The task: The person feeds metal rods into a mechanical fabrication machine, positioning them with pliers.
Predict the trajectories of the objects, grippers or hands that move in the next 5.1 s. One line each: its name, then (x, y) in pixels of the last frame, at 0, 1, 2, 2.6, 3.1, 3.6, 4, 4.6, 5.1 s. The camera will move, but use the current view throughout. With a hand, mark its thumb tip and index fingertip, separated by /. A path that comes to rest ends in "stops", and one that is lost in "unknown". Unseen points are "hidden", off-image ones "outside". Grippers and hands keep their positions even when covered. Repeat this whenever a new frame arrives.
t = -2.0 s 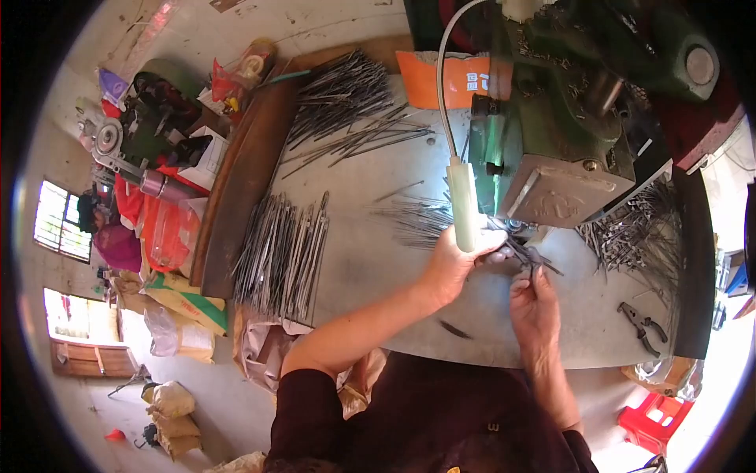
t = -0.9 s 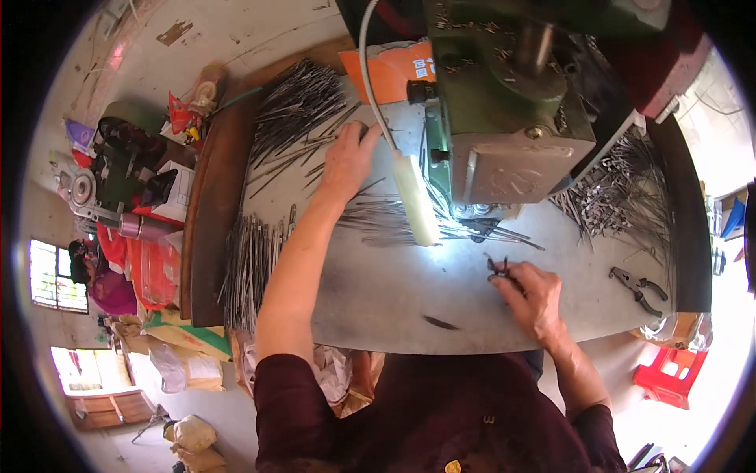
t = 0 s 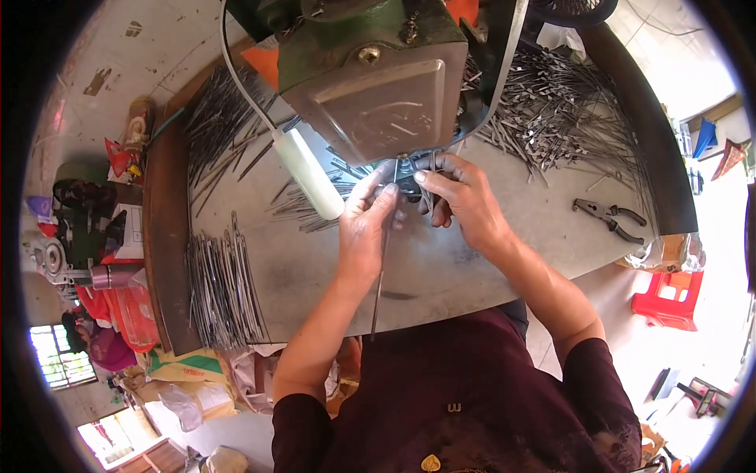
bunch of long metal rods: (385, 242) (384, 243) (391, 227) (421, 226) (422, 224) (409, 209) (412, 216) (391, 162) (388, 163)
left hand: (391, 188)/(390, 168) (394, 187)/(395, 167) (389, 203)/(387, 202) (394, 176)/(395, 168) (400, 173)/(398, 165) (397, 204)/(395, 190) (410, 240)/(405, 211) (355, 179)/(343, 168) (368, 176)/(354, 172)
right hand: (425, 176)/(418, 179) (422, 178)/(416, 183) (414, 189)/(415, 195) (422, 192)/(423, 193) (420, 188)/(421, 186) (415, 192)/(411, 186) (410, 204)/(415, 183) (455, 146)/(445, 147) (458, 150)/(446, 150)

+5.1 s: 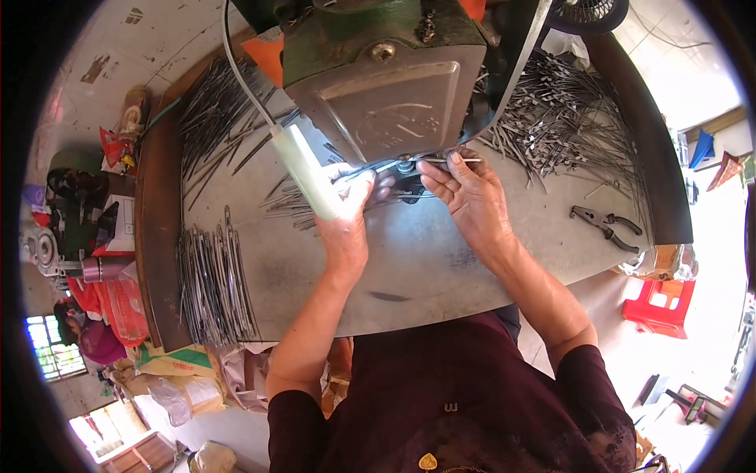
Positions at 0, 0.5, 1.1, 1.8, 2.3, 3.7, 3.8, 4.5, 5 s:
bunch of long metal rods: (390, 164) (382, 166) (404, 179) (380, 234) (386, 230) (386, 235) (385, 236) (383, 238) (414, 243)
thin metal wire rod: hidden hidden hidden hidden (443, 241) (444, 245) (442, 246) (456, 223) (456, 245)
left hand: (367, 176)/(353, 171) (363, 173)/(348, 166) (329, 170)/(331, 164) (385, 185)/(383, 179) (397, 170)/(396, 166) (399, 170)/(404, 169) (398, 171)/(402, 168) (400, 171)/(401, 170) (407, 184)/(399, 182)
right hand: (459, 153)/(446, 152) (457, 144)/(444, 151) (484, 172)/(471, 171) (476, 195)/(473, 187) (419, 171)/(415, 171) (417, 170)/(412, 173) (416, 174)/(411, 176) (417, 165)/(413, 171) (428, 188)/(421, 196)

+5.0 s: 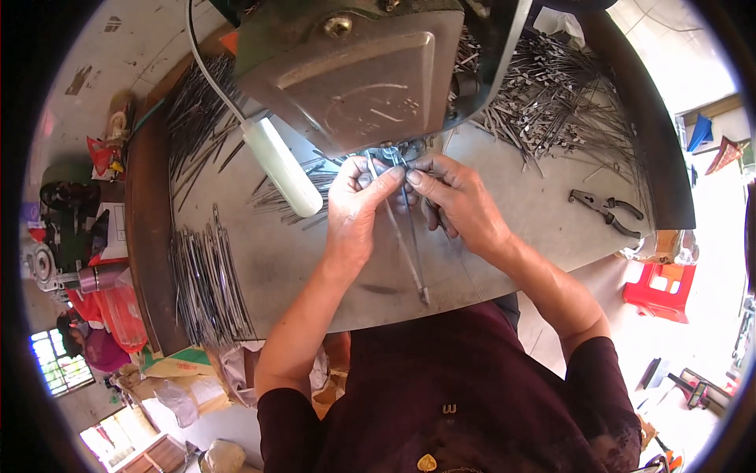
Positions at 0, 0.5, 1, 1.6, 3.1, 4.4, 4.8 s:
bunch of long metal rods: (404, 234) (402, 229) (413, 222) (413, 220) hidden hidden hidden
bunch of short metal links: hidden hidden hidden hidden (471, 148) (410, 173) (406, 175)
left hand: (395, 172)/(387, 170) (393, 167)/(386, 161) (399, 162)/(386, 163) (391, 159)/(382, 161) (336, 212)/(329, 197) (378, 164)/(381, 156) (383, 171)/(387, 154)
right hand: (417, 175)/(410, 184) (413, 170)/(403, 175) (415, 167)/(403, 169) (410, 162)/(399, 164) (485, 162)/(478, 150) (411, 174)/(410, 158) (406, 183)/(407, 166)

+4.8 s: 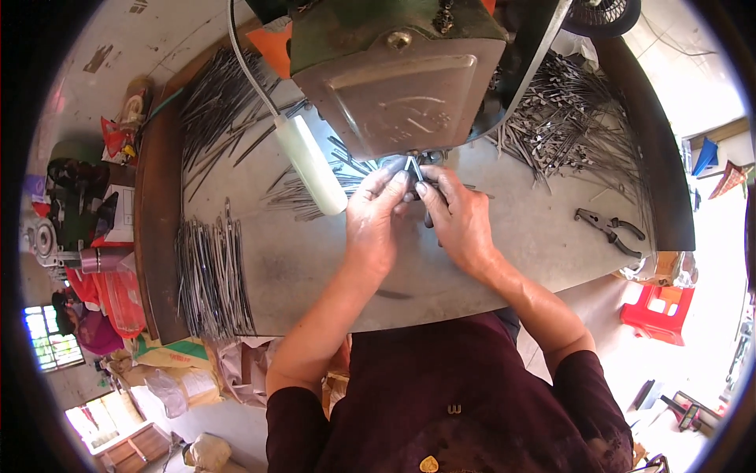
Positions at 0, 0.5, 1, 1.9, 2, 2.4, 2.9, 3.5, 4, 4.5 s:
bunch of short metal links: (422, 183) (423, 181) (429, 205) (415, 253) (444, 211) (430, 191) stops
bunch of long metal rods: (254, 147) (254, 147) (254, 147) (267, 129) (297, 163) (394, 235) stops
left hand: (402, 177)/(405, 161) (396, 171)/(396, 159) (410, 186)/(409, 179) (323, 128)/(331, 115) (342, 152)/(345, 142) (396, 174)/(396, 164) (396, 170)/(398, 159) stops
right hand: (422, 190)/(424, 174) (425, 182)/(424, 172) (438, 201)/(431, 187) (428, 261)/(424, 249) (438, 225)/(440, 218) (426, 174)/(421, 177) stops

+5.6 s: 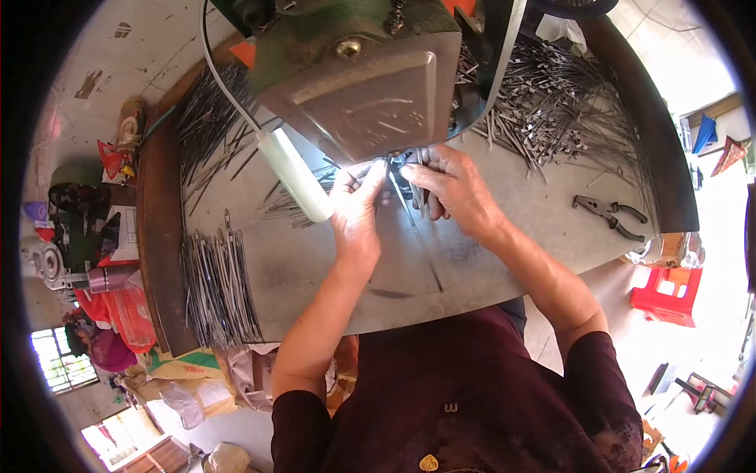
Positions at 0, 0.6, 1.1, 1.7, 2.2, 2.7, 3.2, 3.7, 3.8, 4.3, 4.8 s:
bunch of long metal rods: (412, 225) (416, 224) (416, 225) (418, 224) (425, 222) (410, 231) (412, 206) (395, 160) stops
left hand: (378, 168)/(375, 166) (390, 171)/(390, 161) (388, 172)/(389, 161) (392, 173)/(393, 162) (391, 172)/(382, 167) (405, 227)/(405, 208) (398, 224)/(395, 194) (353, 170)/(337, 160) (356, 167)/(341, 165) (358, 166)/(351, 166) (352, 166)/(346, 167)
right hand: (410, 168)/(408, 172) (413, 186)/(419, 183) (415, 181)/(416, 184) (416, 184)/(417, 183) (422, 177)/(412, 184) (413, 192)/(408, 189) (428, 188)/(427, 181) (450, 151)/(441, 149) (453, 150)/(444, 148) (457, 152)/(446, 147) (454, 148)/(442, 142)

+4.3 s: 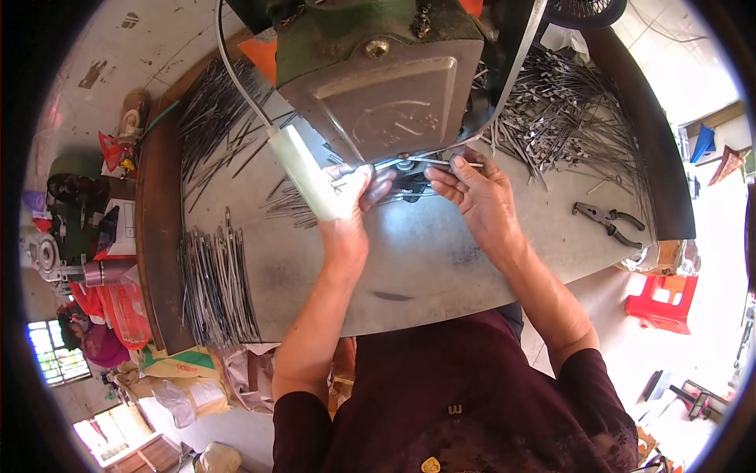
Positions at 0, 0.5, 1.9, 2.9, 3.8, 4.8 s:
bunch of long metal rods: (396, 161) (395, 161) (361, 220) (389, 233) (365, 244) (379, 228)
left hand: (362, 169)/(355, 168) (356, 168)/(350, 168) (363, 216)/(366, 209) (372, 217)/(384, 198) (335, 189)/(344, 183) (390, 167)/(389, 162)
right hand: (461, 157)/(449, 152) (459, 153)/(446, 148) (537, 223)/(541, 204) (427, 271)/(427, 259) (524, 197)/(523, 188) (425, 171)/(424, 176)

